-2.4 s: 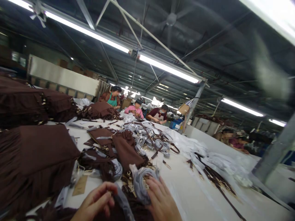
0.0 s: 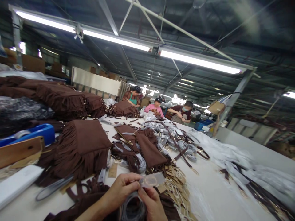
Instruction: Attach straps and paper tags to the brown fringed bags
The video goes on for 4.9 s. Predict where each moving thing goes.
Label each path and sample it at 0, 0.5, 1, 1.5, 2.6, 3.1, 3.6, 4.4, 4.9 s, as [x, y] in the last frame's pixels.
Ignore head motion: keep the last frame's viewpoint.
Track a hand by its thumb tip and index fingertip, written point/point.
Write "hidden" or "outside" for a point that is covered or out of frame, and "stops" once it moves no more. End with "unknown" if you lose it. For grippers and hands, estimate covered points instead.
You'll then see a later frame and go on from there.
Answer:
coiled plastic-wrapped strap with gold clasps: [134, 205] [133, 209] [129, 211] [135, 205] [135, 204] [137, 202] [138, 199] [141, 200] [139, 195]
left hand: [141, 186]/[146, 186] [141, 173]/[143, 182] [136, 183]/[136, 182] [130, 177]/[135, 177] [142, 184]/[135, 181] [142, 182]/[139, 181] [144, 180]/[142, 181] [146, 177]/[148, 175] [144, 179]/[148, 181]
right hand: [140, 187]/[136, 184] [141, 186]/[140, 191] [139, 189]/[140, 181] [142, 184]/[142, 181] [142, 185]/[141, 191] [144, 185]/[142, 192] [143, 185]/[142, 192] [145, 179]/[143, 189] [143, 181]/[138, 182]

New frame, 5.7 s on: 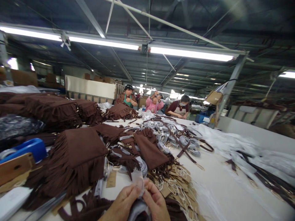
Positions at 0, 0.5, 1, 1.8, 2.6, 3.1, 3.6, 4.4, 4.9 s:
coiled plastic-wrapped strap with gold clasps: [140, 211] [136, 216] [137, 214] [141, 218] [141, 217] [140, 215] [141, 211] outside outside
left hand: [143, 185]/[152, 187] [145, 187]/[149, 187] [143, 189]/[146, 195] [143, 188]/[147, 193] [145, 200]/[145, 186] [145, 195]/[137, 201] [143, 182]/[147, 186] [141, 207]/[144, 206] [160, 186]/[161, 196]
right hand: [145, 190]/[141, 189] [137, 191]/[134, 196] [141, 192]/[137, 192] [144, 190]/[144, 197] [150, 167]/[152, 176] [150, 164]/[154, 172] [147, 160]/[151, 168] [150, 176]/[154, 190] [152, 166]/[154, 177]

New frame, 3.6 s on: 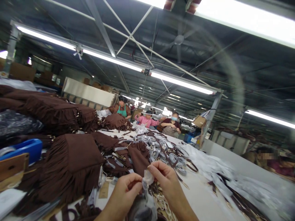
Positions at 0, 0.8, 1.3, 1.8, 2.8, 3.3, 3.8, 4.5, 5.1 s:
coiled plastic-wrapped strap with gold clasps: [142, 207] outside outside outside outside outside outside outside [140, 216]
left hand: [143, 185]/[146, 189] [141, 206]/[143, 206] [157, 187]/[156, 197] [150, 188]/[150, 200] [150, 196]/[149, 209] [146, 197]/[145, 210] [154, 190]/[157, 188] [152, 203]/[159, 195] [145, 188]/[142, 196]
right hand: [149, 166]/[150, 174] [151, 178]/[153, 189] [153, 171]/[153, 180] [153, 171]/[153, 179] [149, 177]/[152, 187] [156, 176]/[159, 187] [155, 175]/[156, 185] [158, 171]/[158, 180] [184, 194]/[189, 202]

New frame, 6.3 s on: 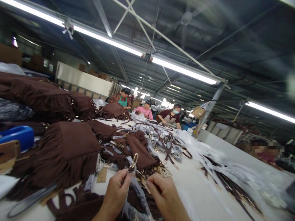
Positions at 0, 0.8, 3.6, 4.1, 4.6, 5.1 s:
left hand: [133, 173]/[134, 180] [132, 173]/[132, 181] [132, 173]/[132, 182] [132, 173]/[132, 182] [132, 178]/[137, 171] [133, 180]/[140, 171]
right hand: [149, 182]/[150, 194] [159, 180]/[163, 191] unknown

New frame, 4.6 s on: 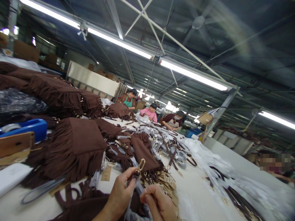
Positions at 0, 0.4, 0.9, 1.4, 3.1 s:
brown fringed bag with gold zipper: [94, 210] [94, 210] outside outside [113, 212]
coiled plastic-wrapped strap with gold clasps: [136, 206] [136, 206] [163, 209] outside outside
left hand: [137, 178]/[141, 172] [138, 180]/[145, 173] outside/[143, 212] outside outside/[148, 217]

